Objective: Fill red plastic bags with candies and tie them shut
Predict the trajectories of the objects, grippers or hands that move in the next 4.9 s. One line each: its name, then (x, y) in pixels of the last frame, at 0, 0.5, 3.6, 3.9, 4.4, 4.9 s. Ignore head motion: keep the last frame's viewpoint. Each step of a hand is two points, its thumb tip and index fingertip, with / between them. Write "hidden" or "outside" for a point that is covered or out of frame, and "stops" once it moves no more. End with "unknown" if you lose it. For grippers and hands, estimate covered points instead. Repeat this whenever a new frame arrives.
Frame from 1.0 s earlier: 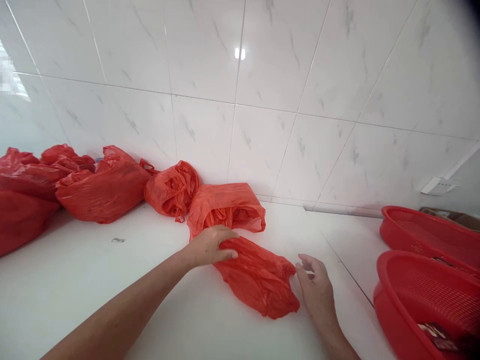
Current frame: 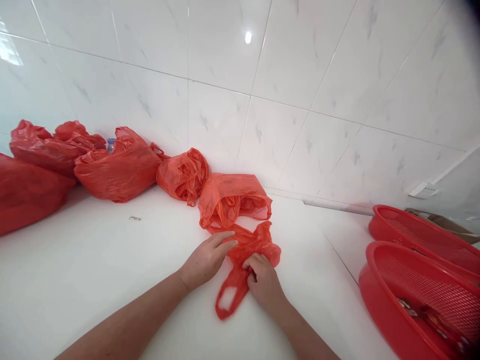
red plastic bag: (247, 256) (254, 249) (247, 257) (255, 263) (249, 263) (242, 261)
left hand: (224, 249)/(237, 243) (221, 252)/(222, 260) (238, 264)/(236, 264) (241, 273)/(230, 284) (234, 263)/(235, 242) (226, 260)/(223, 238)
right hand: (257, 277)/(244, 273) (296, 250)/(292, 247) (254, 271)/(253, 265) (276, 243)/(274, 236) (269, 250)/(266, 244) (266, 253)/(261, 250)

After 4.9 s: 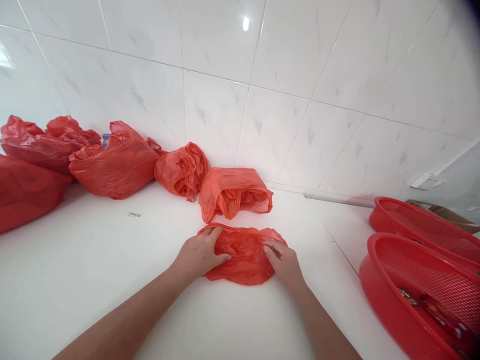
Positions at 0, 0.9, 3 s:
left hand: (227, 254)/(223, 233) (210, 229)/(212, 226) (207, 225)/(205, 223)
right hand: (266, 246)/(261, 244) (394, 334)/(389, 318) unknown

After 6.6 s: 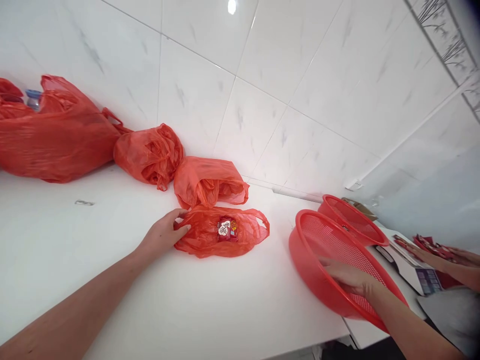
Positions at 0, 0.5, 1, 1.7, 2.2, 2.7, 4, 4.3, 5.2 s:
handful of wrapped candies: (227, 229) (227, 229) (226, 230) (224, 231) (221, 237) (218, 238) (222, 237) (221, 237) (218, 234)
handful of wrapped candies: hidden (312, 229) (209, 232) (197, 229) (204, 233) (202, 234) (199, 229) (197, 229) (200, 222)
left hand: (189, 225)/(189, 215) (189, 225)/(188, 214) (187, 228)/(189, 213) (181, 223)/(187, 210) (200, 232)/(209, 227) (202, 232)/(206, 232) (193, 223)/(196, 227) (189, 230)/(193, 231) (213, 245)/(217, 234)

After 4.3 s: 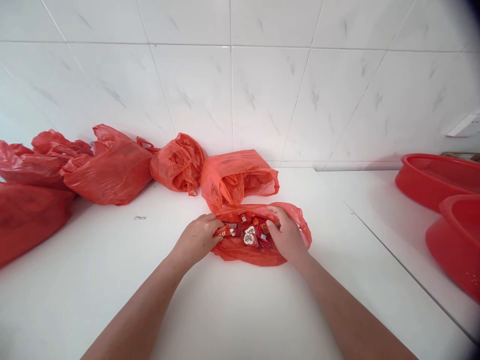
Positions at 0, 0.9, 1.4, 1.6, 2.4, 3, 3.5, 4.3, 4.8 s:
left hand: (219, 232)/(224, 233) (244, 247)/(247, 235) (227, 229)/(234, 222) (229, 234)/(237, 221) (224, 220)/(230, 220) (231, 225)/(233, 218) (244, 232)/(244, 220) (234, 228)/(235, 227) (233, 229)/(234, 231)
right hand: (271, 221)/(267, 208) (250, 242)/(251, 245) (273, 218)/(283, 224) (272, 220)/(282, 226) (274, 216)/(269, 214) (266, 218)/(271, 229) (260, 223)/(274, 235) (262, 240)/(254, 219) (261, 237)/(257, 216)

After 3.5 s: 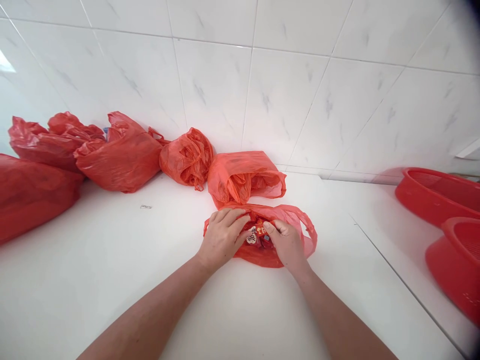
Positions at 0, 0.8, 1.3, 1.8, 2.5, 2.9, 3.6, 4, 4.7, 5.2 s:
red plastic bag: (260, 236) (261, 236) (261, 236) (261, 237) (260, 236) (270, 237) (256, 243) (254, 242) (255, 245) (243, 242)
left hand: (249, 231)/(250, 219) (239, 226)/(240, 225) (237, 227)/(238, 229) (241, 226)/(243, 222) (216, 215)/(214, 200) (228, 158)/(231, 134) (270, 176)/(273, 161) (249, 193)/(251, 196) (247, 213)/(248, 217) (190, 241)/(185, 252)
right hand: (266, 223)/(279, 237) (265, 241)/(258, 219) (264, 237)/(262, 216) (271, 232)/(267, 215) (308, 227)/(314, 231) (352, 167)/(353, 173) (256, 175)/(272, 197) (267, 183)/(263, 201) (266, 206)/(254, 198) (282, 216)/(275, 212)

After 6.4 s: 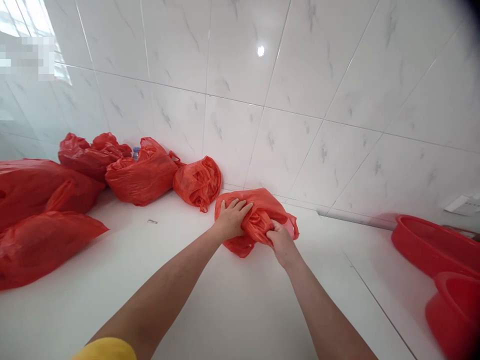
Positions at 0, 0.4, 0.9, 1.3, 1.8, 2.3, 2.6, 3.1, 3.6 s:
red plastic bag: (261, 226) (276, 231) (263, 223) (264, 235) (299, 270) (313, 296) (308, 310) (286, 284) (260, 283)
red bag stuffed with spare bags: (251, 218) (251, 221) (250, 221) (249, 222) (250, 204) stops
left hand: (248, 232)/(254, 204) (240, 220)/(244, 205) (244, 235)/(243, 203) (250, 229)/(250, 207) (235, 205)/(237, 192) (252, 213)/(257, 205) (274, 287)/(276, 281) (235, 243)/(241, 253) (220, 247)/(220, 262)
right hand: (267, 235)/(265, 229) (289, 242)/(286, 236) (258, 223)/(257, 224) (266, 225)/(267, 229) (358, 252)/(360, 259) (329, 254)/(330, 260) (336, 267)/(340, 275) (342, 255)/(335, 240) (281, 285)/(269, 273)

